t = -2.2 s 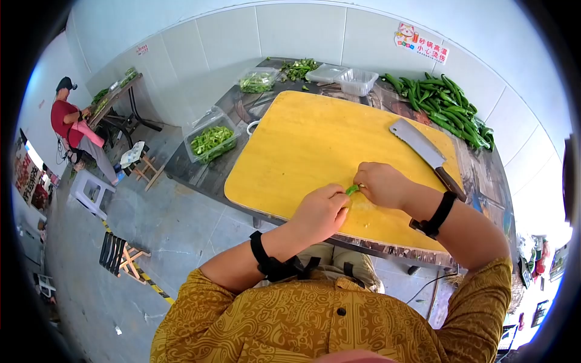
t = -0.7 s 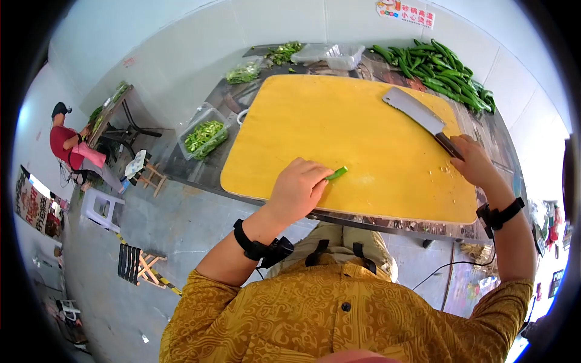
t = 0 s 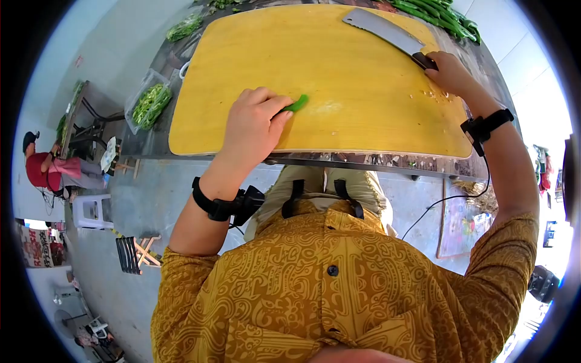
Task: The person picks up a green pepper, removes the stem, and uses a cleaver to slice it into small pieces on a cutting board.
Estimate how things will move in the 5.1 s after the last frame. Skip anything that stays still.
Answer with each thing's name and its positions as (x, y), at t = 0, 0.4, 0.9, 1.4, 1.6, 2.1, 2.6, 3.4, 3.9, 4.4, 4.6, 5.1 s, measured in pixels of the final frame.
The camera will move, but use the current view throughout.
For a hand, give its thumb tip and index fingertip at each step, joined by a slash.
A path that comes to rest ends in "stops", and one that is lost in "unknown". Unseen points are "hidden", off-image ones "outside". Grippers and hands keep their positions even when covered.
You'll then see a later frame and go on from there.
green pepper: (290, 107) (320, 116) (323, 112) (325, 110) (326, 107) (320, 100) (325, 102) (323, 101) (321, 99) (319, 99) (306, 100) hidden
steel cleaver with dark handle: (392, 35) (403, 35) (412, 52) (371, 78) (381, 67) (404, 81) (384, 86) (373, 89) (351, 95) (330, 96) (332, 99) (336, 107)
left hand: (286, 115)/(288, 104) (308, 120)/(316, 108) (324, 139)/(326, 114) (326, 139)/(324, 113) (316, 119)/(324, 105) (314, 103)/(317, 95) (314, 124)/(320, 102) (335, 144)/(323, 105) (345, 160)/(325, 104) (343, 157)/(322, 105) (344, 157)/(322, 108) (343, 156)/(326, 115)
right hand: (429, 70)/(427, 58) (434, 56)/(431, 54) (426, 77)/(428, 83) (417, 120)/(418, 110) (424, 115)/(424, 111) (436, 121)/(434, 124) (429, 124)/(434, 121) (428, 115)/(423, 108) (423, 128)/(386, 88) (413, 137)/(372, 103) (411, 146)/(372, 112) (418, 156)/(379, 120)

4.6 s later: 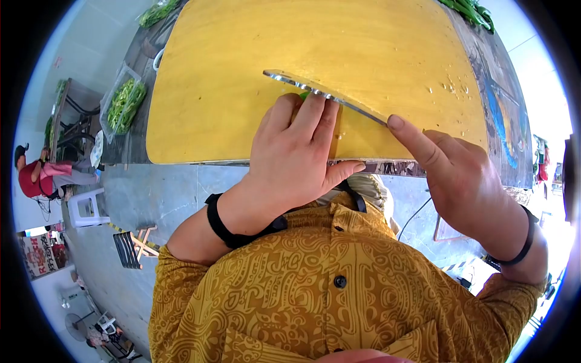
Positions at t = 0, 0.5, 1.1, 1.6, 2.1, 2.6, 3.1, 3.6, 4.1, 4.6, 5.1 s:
green pepper: (306, 94) hidden hidden hidden (316, 93) (321, 92) (323, 92) (322, 92) (324, 93) (313, 94) (325, 94)
steel cleaver with dark handle: (342, 98) (348, 111) (345, 110) (338, 104) (313, 80) (339, 80) (346, 83) (324, 59) (331, 73) (320, 70) (333, 52)
left hand: (353, 167)/(327, 106) (351, 165)/(333, 113) (351, 162)/(334, 115) (343, 162)/(325, 113) (342, 165)/(328, 102) (343, 164)/(331, 102) (341, 165)/(330, 101) (339, 166)/(328, 104) stops
right hand: (435, 163)/(397, 121) (442, 175)/(404, 132) (445, 179)/(399, 130) (446, 175)/(393, 122) (421, 140)/(362, 90) (427, 137)/(381, 73) (439, 138)/(386, 81) (406, 103)/(360, 37) (413, 122)/(361, 51) (406, 113)/(348, 47) (400, 96)/(359, 24)

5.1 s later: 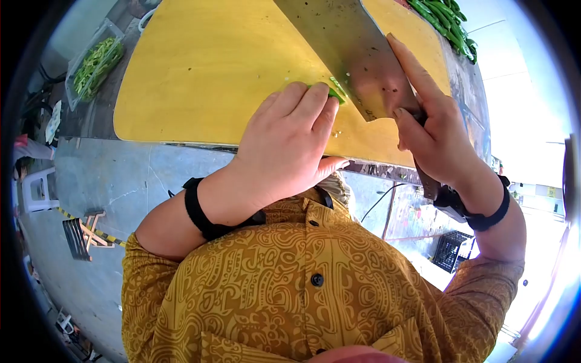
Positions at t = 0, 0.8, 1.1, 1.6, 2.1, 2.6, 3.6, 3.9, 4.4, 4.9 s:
steel cleaver with dark handle: (359, 56) (356, 73) (352, 74) (340, 72) (357, 58) (348, 71) (327, 65) (354, 58) (365, 80) (360, 91)
left hand: (332, 161)/(335, 103) (330, 160)/(337, 103) (330, 162)/(337, 102) (329, 163)/(334, 104) (321, 159)/(325, 102) (321, 158)/(326, 104) (317, 161)/(321, 103) (318, 163)/(329, 108) (316, 158)/(322, 105) (313, 160)/(317, 107)
right hand: (407, 111)/(392, 41) (415, 128)/(394, 56) (416, 127)/(393, 56) (407, 123)/(374, 55) (402, 114)/(387, 45) (412, 125)/(388, 50) (399, 112)/(359, 43) (400, 112)/(382, 48) (420, 133)/(405, 57) (416, 149)/(398, 75)

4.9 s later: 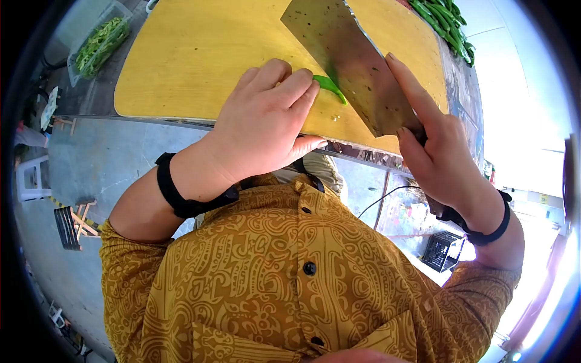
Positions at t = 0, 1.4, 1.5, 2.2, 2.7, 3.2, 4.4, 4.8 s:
steel cleaver with dark handle: (357, 73) (349, 68) (348, 67) (353, 58) (339, 63) (360, 53) (358, 53) (345, 59)
right hand: (409, 130)/(392, 59) (403, 119)/(384, 48) (402, 116)/(380, 47) (405, 115)/(388, 44) (396, 110)/(374, 39) (401, 108)/(392, 39) (400, 107)/(391, 38) (395, 106)/(377, 41)

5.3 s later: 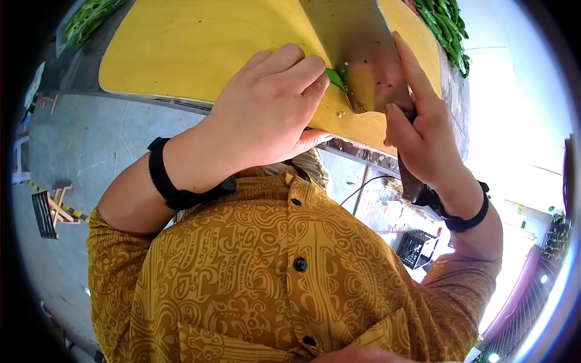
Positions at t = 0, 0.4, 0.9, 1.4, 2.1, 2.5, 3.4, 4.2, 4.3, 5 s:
right hand: (399, 108)/(396, 41) (408, 111)/(405, 39) (402, 108)/(393, 41) (407, 111)/(397, 41) (399, 103)/(395, 37) (402, 109)/(395, 36) (406, 111)/(401, 37) (392, 105)/(385, 34) stops

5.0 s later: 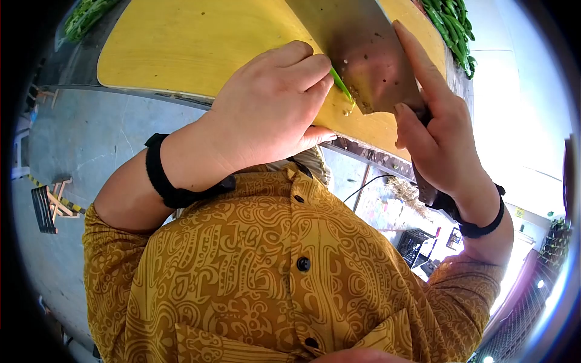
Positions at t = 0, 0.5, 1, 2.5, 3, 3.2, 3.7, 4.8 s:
steel cleaver with dark handle: (361, 50) (349, 41) (365, 46) (357, 52) (348, 51) (342, 45) (366, 50) (362, 44)
right hand: (408, 110)/(399, 33) (398, 101)/(381, 29) (408, 105)/(399, 28) (401, 109)/(392, 31) (400, 109)/(379, 31) (393, 100)/(378, 27) (410, 102)/(407, 25) (393, 84)/(400, 13)

